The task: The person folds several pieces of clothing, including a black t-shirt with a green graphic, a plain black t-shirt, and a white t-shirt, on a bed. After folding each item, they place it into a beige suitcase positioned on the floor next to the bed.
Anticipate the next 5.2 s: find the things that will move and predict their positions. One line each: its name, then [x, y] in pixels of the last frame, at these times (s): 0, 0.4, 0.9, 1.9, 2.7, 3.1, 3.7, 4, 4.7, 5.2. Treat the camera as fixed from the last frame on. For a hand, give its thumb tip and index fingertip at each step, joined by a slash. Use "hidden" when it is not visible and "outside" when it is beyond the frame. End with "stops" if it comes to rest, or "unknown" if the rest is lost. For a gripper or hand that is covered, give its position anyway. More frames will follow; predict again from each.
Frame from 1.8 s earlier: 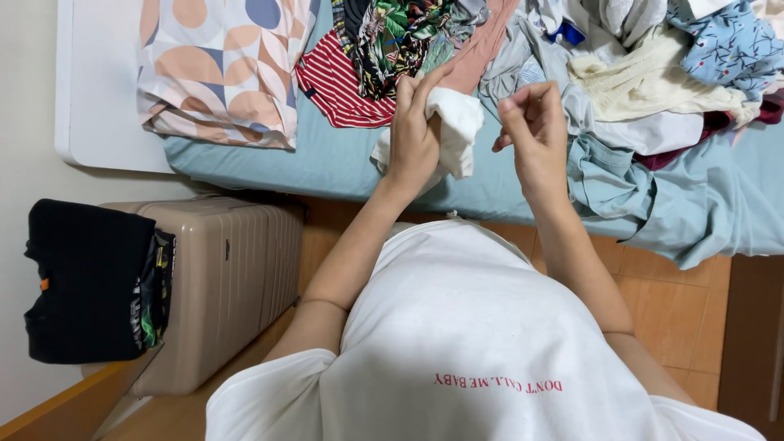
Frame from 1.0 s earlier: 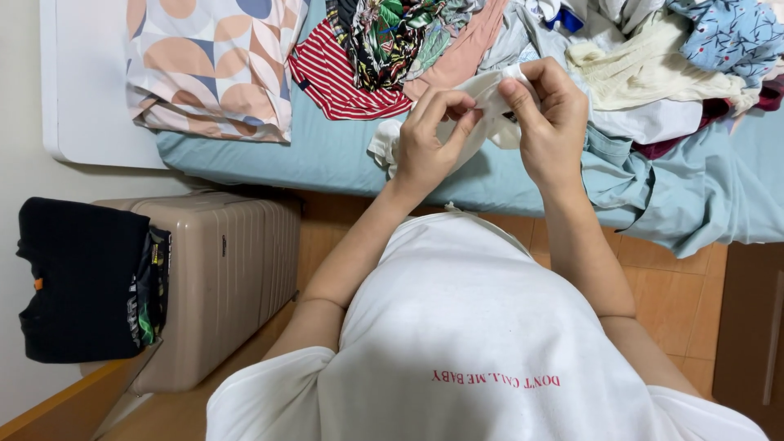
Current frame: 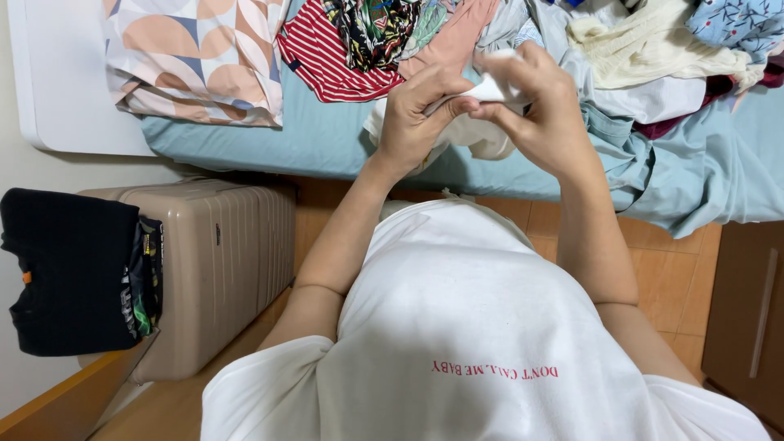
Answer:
white t-shirt with gold print: [475, 120] [511, 97] [484, 123] [469, 0] [405, 83] [391, 85] [379, 76] [375, 75] [362, 73] [378, 76]
left hand: [475, 107]/[470, 88] [420, 86]/[441, 63] [468, 114]/[464, 97] unknown
right hand: [473, 107]/[493, 38] [617, 44]/[631, 54] [508, 97]/[505, 91] outside [443, 141]/[452, 140] [433, 114]/[438, 105] [341, 122]/[343, 106] [340, 112]/[343, 98] [310, 70]/[323, 57] [339, 68]/[351, 66]

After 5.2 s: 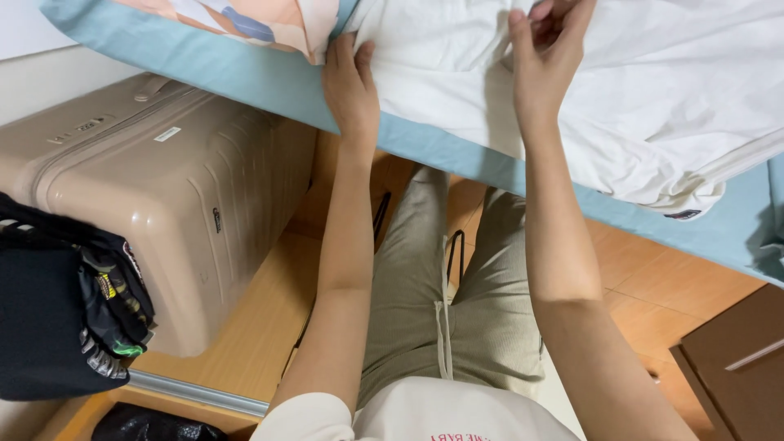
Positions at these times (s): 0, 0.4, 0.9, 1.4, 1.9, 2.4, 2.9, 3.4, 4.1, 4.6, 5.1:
white t-shirt with gold print: [594, 74] [600, 82] [608, 102] [619, 126] [616, 144] [610, 151] [619, 157] [603, 140] [594, 126] [615, 96] [600, 77]
left hand: [368, 42]/[359, 41] [374, 44]/[360, 46] [520, 121]/[500, 87] [567, 169]/[510, 171] [584, 178]/[559, 160] [579, 175]/[568, 164] [584, 175]/[554, 153] [579, 128]/[561, 127] [514, 104]/[501, 85] [407, 25]/[372, 6] unknown
right hand: [516, 13]/[544, 11] [549, 145]/[585, 132] [647, 212]/[666, 196] [678, 225]/[685, 214] [705, 250]/[719, 239] [746, 225]/[758, 237] [742, 221]/[764, 229] [712, 203]/[748, 198] [638, 166]/[654, 153] [519, 71]/[534, 52] [510, 75]/[505, 64]

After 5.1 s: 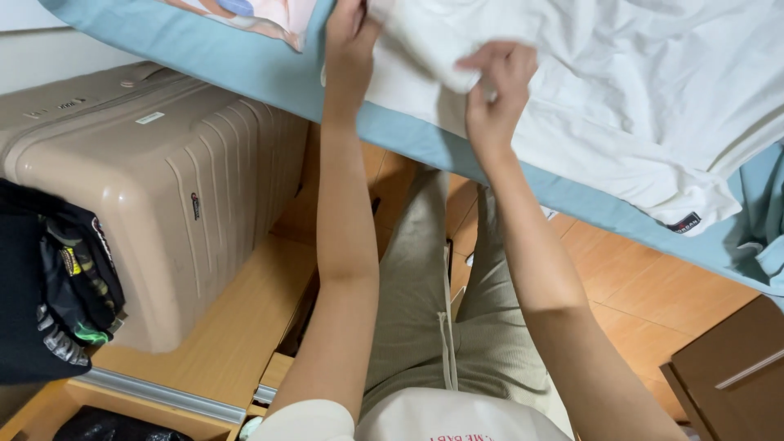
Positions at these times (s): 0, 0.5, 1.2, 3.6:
white t-shirt with gold print: [564, 83] [572, 92] [570, 91] [553, 111]
right hand: [474, 79]/[468, 67] [462, 84]/[482, 57] [546, 181]/[546, 189] [730, 128]/[729, 129]

